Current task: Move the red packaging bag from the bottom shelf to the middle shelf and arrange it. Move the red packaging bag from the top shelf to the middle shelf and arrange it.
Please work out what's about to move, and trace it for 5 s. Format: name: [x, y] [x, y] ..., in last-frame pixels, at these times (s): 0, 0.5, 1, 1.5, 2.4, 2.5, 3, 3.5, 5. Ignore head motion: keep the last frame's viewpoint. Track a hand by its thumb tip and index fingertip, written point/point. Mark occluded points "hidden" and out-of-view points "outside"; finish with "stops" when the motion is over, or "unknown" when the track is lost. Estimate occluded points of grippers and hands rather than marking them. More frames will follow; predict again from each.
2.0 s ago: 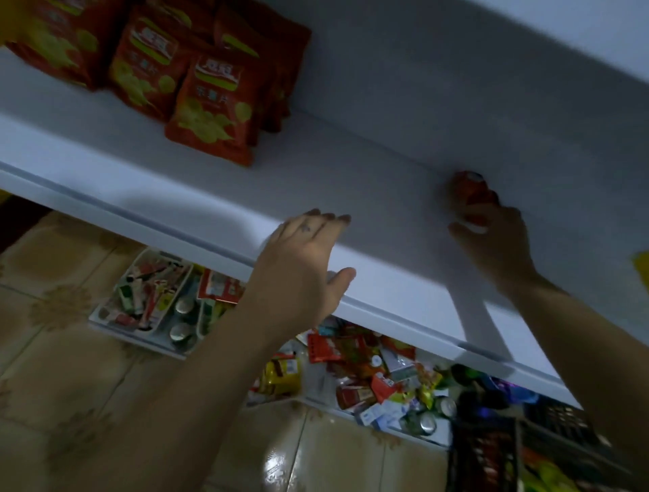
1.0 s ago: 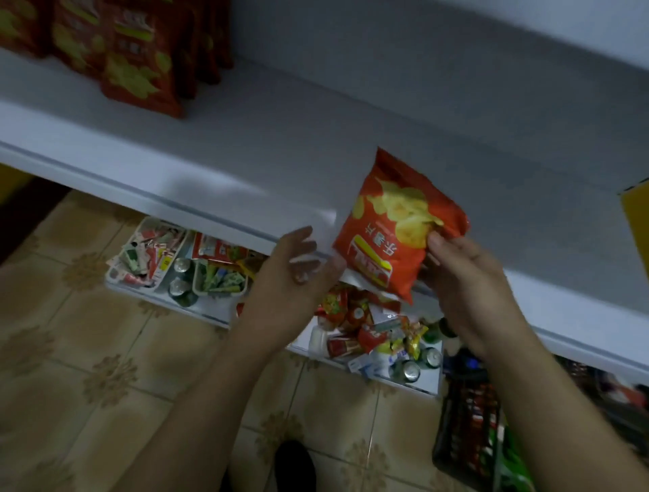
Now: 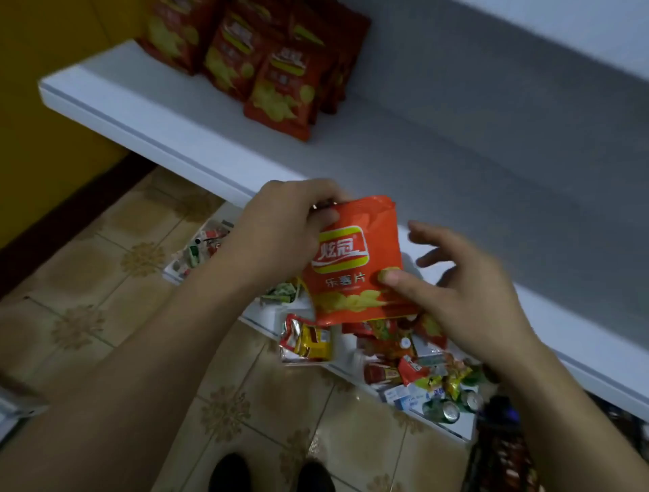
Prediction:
red chip bag: [354, 261] [258, 108] [352, 60] [346, 30] stops
left hand: [332, 208]/[351, 204] [250, 174]/[245, 139] [277, 167]/[275, 135] [297, 162]/[286, 129] unknown
right hand: [384, 271]/[400, 229] [379, 153]/[381, 154] [397, 82]/[396, 81] [395, 122]/[430, 115] unknown

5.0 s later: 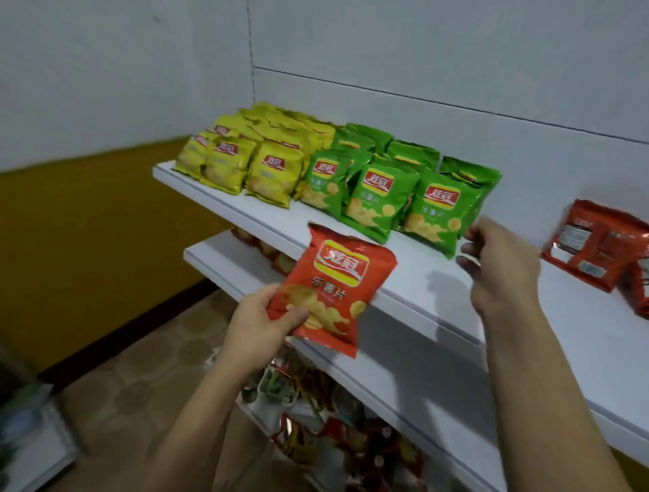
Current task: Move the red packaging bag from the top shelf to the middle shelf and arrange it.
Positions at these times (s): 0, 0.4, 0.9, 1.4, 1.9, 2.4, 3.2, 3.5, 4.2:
red chip bag: [333, 287] [208, 277] [143, 328] [233, 310] [319, 267] [344, 258] [317, 264] stops
left hand: [310, 307]/[308, 298] [192, 300]/[188, 290] [136, 289]/[138, 296] [204, 289]/[213, 294] [270, 288]/[270, 281] [290, 288]/[288, 278] [274, 326]/[276, 302] [312, 319]/[324, 280] [587, 325]/[585, 279]
right hand: [472, 221]/[469, 227] [219, 248]/[239, 246] [155, 321]/[166, 312] [248, 316]/[263, 305] [321, 274]/[332, 266] [349, 266]/[356, 259] [290, 343]/[311, 310] [324, 336]/[357, 296] [648, 341]/outside

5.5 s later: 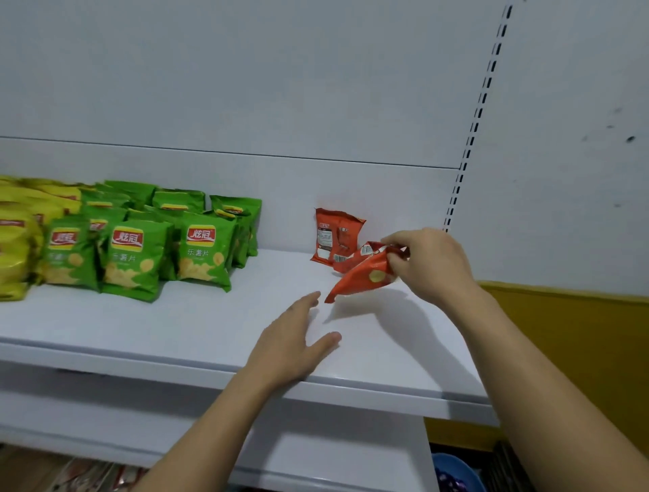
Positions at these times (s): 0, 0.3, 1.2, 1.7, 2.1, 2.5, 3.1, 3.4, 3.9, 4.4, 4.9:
red chip bag: [365, 275] [326, 303] outside outside outside [111, 369] [129, 340] [124, 343] [110, 356] stops
left hand: [340, 332]/[318, 286] [328, 332]/[310, 286] outside outside outside [91, 416]/[80, 389] [93, 418]/[91, 390] [97, 418]/[95, 396] [92, 416]/[90, 391] [49, 454]/[52, 412] [92, 422]/[123, 355]
right hand: [392, 246]/[382, 236] [343, 280]/[334, 264] outside/[19, 375] outside [13, 454]/[22, 443] [142, 375]/[138, 374] [157, 343]/[159, 344] [155, 346]/[157, 350] [143, 366]/[168, 340] [65, 456]/[116, 402] [152, 422]/[199, 360]

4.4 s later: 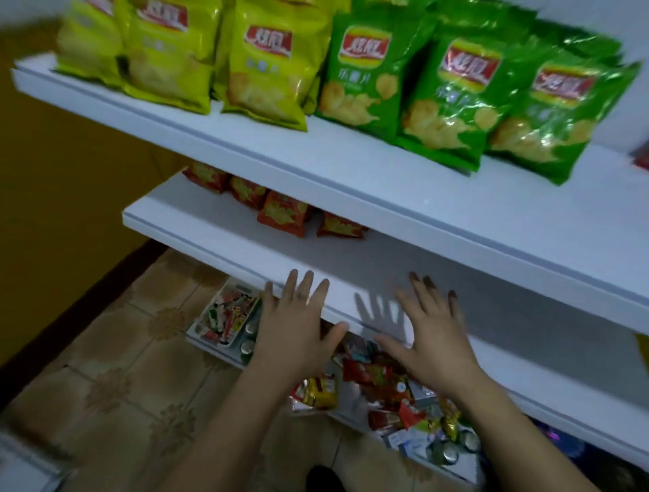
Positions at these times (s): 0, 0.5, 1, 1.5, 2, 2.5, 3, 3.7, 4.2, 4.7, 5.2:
red chip bag: hidden outside outside outside outside outside outside [279, 290] [269, 329] [346, 269] [348, 221]
left hand: [347, 319]/[326, 273] [642, 365]/[595, 261] outside outside outside outside outside [252, 319]/[239, 296] [240, 342]/[248, 358] [295, 311]/[286, 294] [319, 283]/[308, 266]
right hand: [378, 331]/[391, 282] [633, 368]/outside outside outside outside outside outside [317, 306]/[321, 248] [296, 350]/[309, 344] [360, 287]/[364, 290] [355, 237]/[357, 241]

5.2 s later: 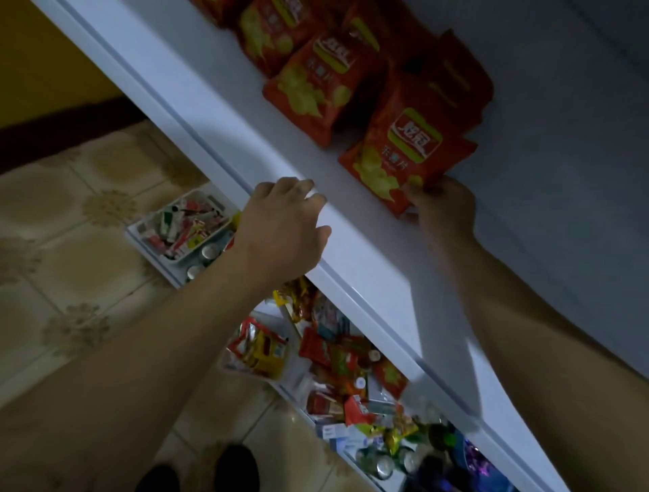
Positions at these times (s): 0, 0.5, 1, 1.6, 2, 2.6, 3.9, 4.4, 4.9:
red chip bag: [408, 147] [404, 134] [416, 125] stops
red chip bag: outside outside outside outside outside outside hidden [302, 346] [394, 220]
left hand: [325, 226]/[317, 194] [320, 218]/[319, 180] [407, 321]/[378, 200] unknown
right hand: [405, 178]/[405, 185] [390, 181]/[398, 189] [433, 378]/[503, 276] unknown

